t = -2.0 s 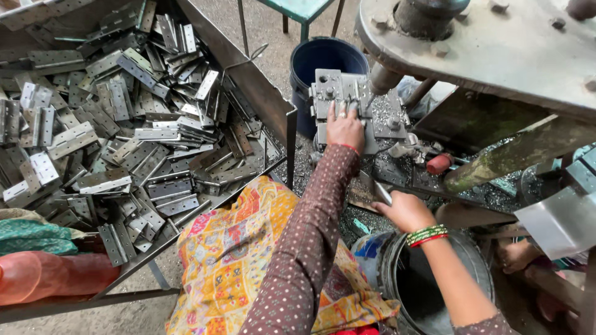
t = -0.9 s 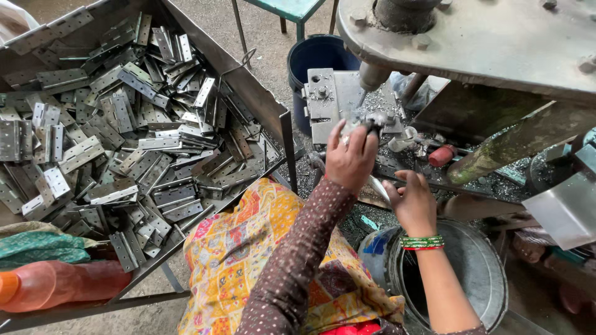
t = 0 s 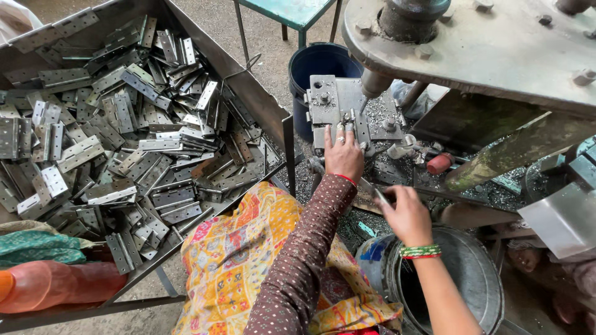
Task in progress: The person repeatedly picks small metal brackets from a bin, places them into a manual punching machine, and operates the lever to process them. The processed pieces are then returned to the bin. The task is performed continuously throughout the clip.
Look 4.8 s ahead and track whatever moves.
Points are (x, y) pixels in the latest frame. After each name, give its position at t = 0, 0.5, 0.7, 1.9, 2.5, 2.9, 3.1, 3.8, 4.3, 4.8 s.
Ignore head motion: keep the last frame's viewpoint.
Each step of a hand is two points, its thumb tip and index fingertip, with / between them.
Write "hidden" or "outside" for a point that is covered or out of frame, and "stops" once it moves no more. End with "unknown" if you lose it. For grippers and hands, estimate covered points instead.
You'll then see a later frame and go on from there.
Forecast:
metal machine lever: (372, 190) (373, 196) (370, 206) (372, 202) (376, 197) (375, 191) (371, 202) (377, 169) (375, 190) (373, 194)
steel hinge: (353, 128) (352, 126) (354, 124) (352, 106) (350, 102) (349, 96) stops
steel hinge: hidden hidden hidden hidden hidden hidden hidden (150, 223) (181, 183) (357, 140)
left hand: (357, 144)/(350, 134) (355, 145)/(350, 134) (355, 144)/(351, 133) (354, 135)/(350, 129) (357, 139)/(353, 135) (363, 124)/(353, 124) (363, 121)/(355, 123) (165, 212)/(146, 210) (181, 197)/(161, 186) (349, 158)/(337, 144)
right hand: (379, 204)/(390, 194) (373, 214)/(389, 214) (370, 223)/(380, 223) (371, 218)/(387, 219) (375, 215)/(392, 214) (375, 208)/(393, 210) (372, 221)/(387, 224) (394, 192)/(407, 199) (376, 206)/(388, 212) (374, 212)/(390, 216)

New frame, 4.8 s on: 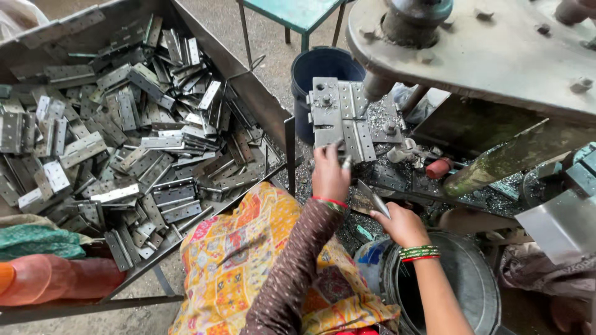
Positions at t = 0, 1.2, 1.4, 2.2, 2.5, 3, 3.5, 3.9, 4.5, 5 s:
steel hinge: (357, 141) (355, 118) (355, 119) (354, 100) (352, 104) (359, 145) (349, 135) (356, 132) (356, 119) (354, 108)
left hand: (348, 159)/(336, 145) (359, 136)/(353, 132) (355, 139)/(353, 134) (359, 126)/(354, 128) (360, 134)/(352, 139) (369, 161)/(367, 157) (359, 148)/(337, 132) (361, 147)/(352, 134) (357, 138)/(353, 132) (355, 132)/(351, 126)

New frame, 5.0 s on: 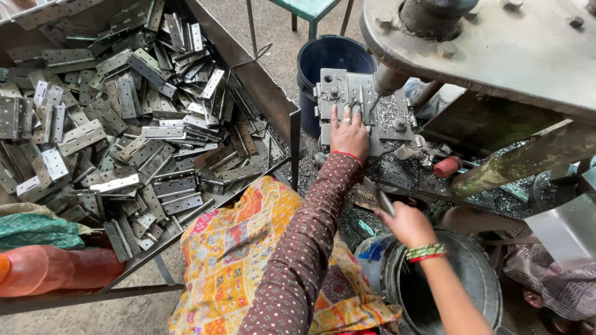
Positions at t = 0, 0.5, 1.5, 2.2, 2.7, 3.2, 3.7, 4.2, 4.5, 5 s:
metal machine lever: (379, 195) (379, 195) (384, 174) (380, 196) (381, 192) (375, 201) (374, 208) (375, 205) (380, 193) (380, 191)
steel hinge: (361, 102) (362, 94) (359, 86) stops
steel hinge: (176, 186) (176, 186) (167, 169) (344, 126) (365, 134) (362, 125) (363, 125) (361, 112) (361, 114) (360, 104)
left hand: (361, 128)/(358, 121) (369, 124)/(361, 124) (169, 165)/(176, 164) (355, 155)/(349, 128) (377, 153)/(359, 141) (367, 144)/(359, 134) (365, 142)/(359, 135) (363, 134)/(359, 135) (365, 135)/(360, 133) (366, 123)/(359, 125)
right hand: (378, 215)/(395, 218) (379, 216)/(397, 219) (391, 200)/(406, 207) (380, 212)/(396, 217) (378, 209)/(396, 213) (372, 221)/(390, 224) (369, 226)/(384, 229) (372, 224)/(389, 230) (378, 214)/(396, 218) (382, 213)/(399, 211)

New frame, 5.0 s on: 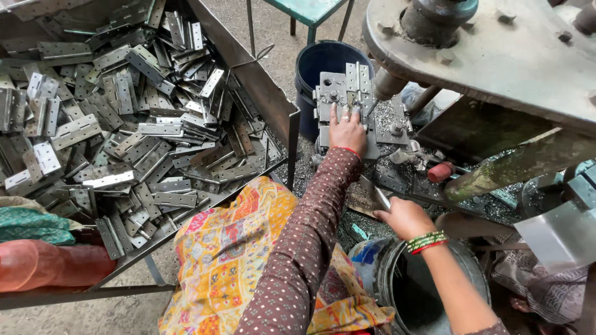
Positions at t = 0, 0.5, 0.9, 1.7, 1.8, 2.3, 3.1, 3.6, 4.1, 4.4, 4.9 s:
metal machine lever: (376, 193) (376, 193) (369, 204) (375, 195) (377, 195) (377, 198) (369, 206) (370, 203) (373, 202) (377, 204) (376, 180)
steel hinge: (359, 107) (359, 98) (359, 95) (354, 131) (348, 133) (361, 132) (361, 116) (360, 109) (360, 97) stops
left hand: (364, 125)/(357, 128) (361, 133)/(356, 139) (363, 124)/(357, 128) (375, 145)/(375, 137) (363, 149)/(364, 133) (369, 148)/(356, 135) (363, 134)/(357, 125) (363, 132)/(358, 131) (365, 127)/(359, 126) (363, 142)/(357, 132) (184, 180)/(187, 166)
right hand: (377, 214)/(394, 213) (376, 214)/(393, 212) (367, 223)/(382, 225) (390, 196)/(401, 192) (390, 197)/(401, 192) (388, 198)/(396, 195) (367, 225)/(380, 223) (370, 223)/(384, 226) (370, 222)/(387, 226) (374, 223)/(389, 222) (387, 203)/(403, 211)

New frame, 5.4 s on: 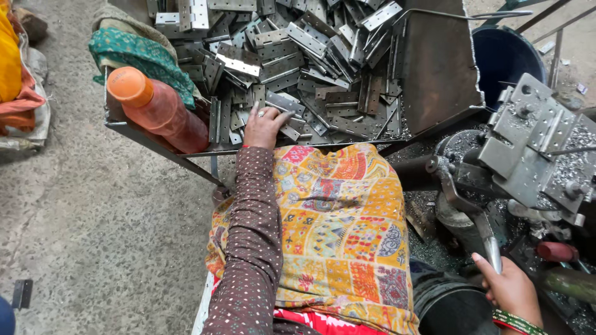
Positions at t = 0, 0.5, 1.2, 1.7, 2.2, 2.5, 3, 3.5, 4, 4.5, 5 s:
metal machine lever: (485, 231) (484, 249) (487, 255) (484, 253) (496, 275) (496, 275) (496, 275) (496, 275) (496, 275) (496, 275) (504, 262)
steel hinge: (282, 105) (418, 141) (503, 170) (504, 171) (490, 249) (477, 264) (472, 264) (472, 264) (472, 264) (469, 259) (513, 189)
left hand: (273, 121)/(289, 111) (394, 144)/(411, 138) (467, 170)/(495, 158) (480, 183)/(498, 161) (457, 253)/(481, 237) (451, 270)/(470, 250) (449, 266)/(462, 247) (448, 265)/(462, 251) (432, 262)/(454, 249) (444, 249)/(457, 233) (465, 220)/(465, 189)
right hand: (476, 256)/(484, 272) (463, 260)/(472, 276) (460, 261)/(470, 272) (459, 259)/(468, 270) (501, 267)/(494, 258) (504, 270)/(491, 258) (500, 269)/(487, 259) (500, 270)/(488, 258) (488, 271)/(482, 257) (494, 270)/(485, 252) (484, 263)/(497, 248)

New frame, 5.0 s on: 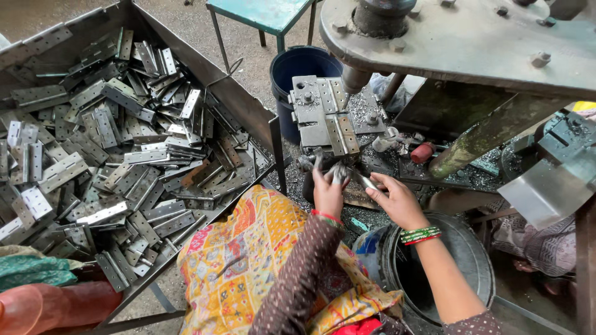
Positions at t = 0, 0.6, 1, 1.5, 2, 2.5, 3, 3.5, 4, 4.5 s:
metal machine lever: (364, 181) (366, 180) (363, 198) (364, 196) (365, 195) (365, 194) (370, 178) (372, 180) (371, 178) (366, 179)
steel hinge: (342, 134) (339, 119) (339, 117) (340, 109) (338, 100) (336, 92) (347, 140) (341, 122) stops
left hand: (337, 174)/(322, 156) (341, 138)/(338, 130) (342, 137)/(337, 127) (343, 127)/(338, 120) (343, 119)/(337, 115) (341, 113)/(338, 112) (348, 159)/(345, 148) (353, 132)/(353, 126) (355, 147)/(341, 143) (345, 141)/(339, 138)
right hand: (369, 190)/(373, 174) (366, 201)/(382, 194) (365, 217)/(375, 212) (364, 214)/(379, 214) (365, 211)/(378, 210) (365, 211)/(377, 209) (375, 182)/(385, 173) (380, 178)/(391, 169) (380, 177)/(389, 169) (372, 186)/(382, 179)

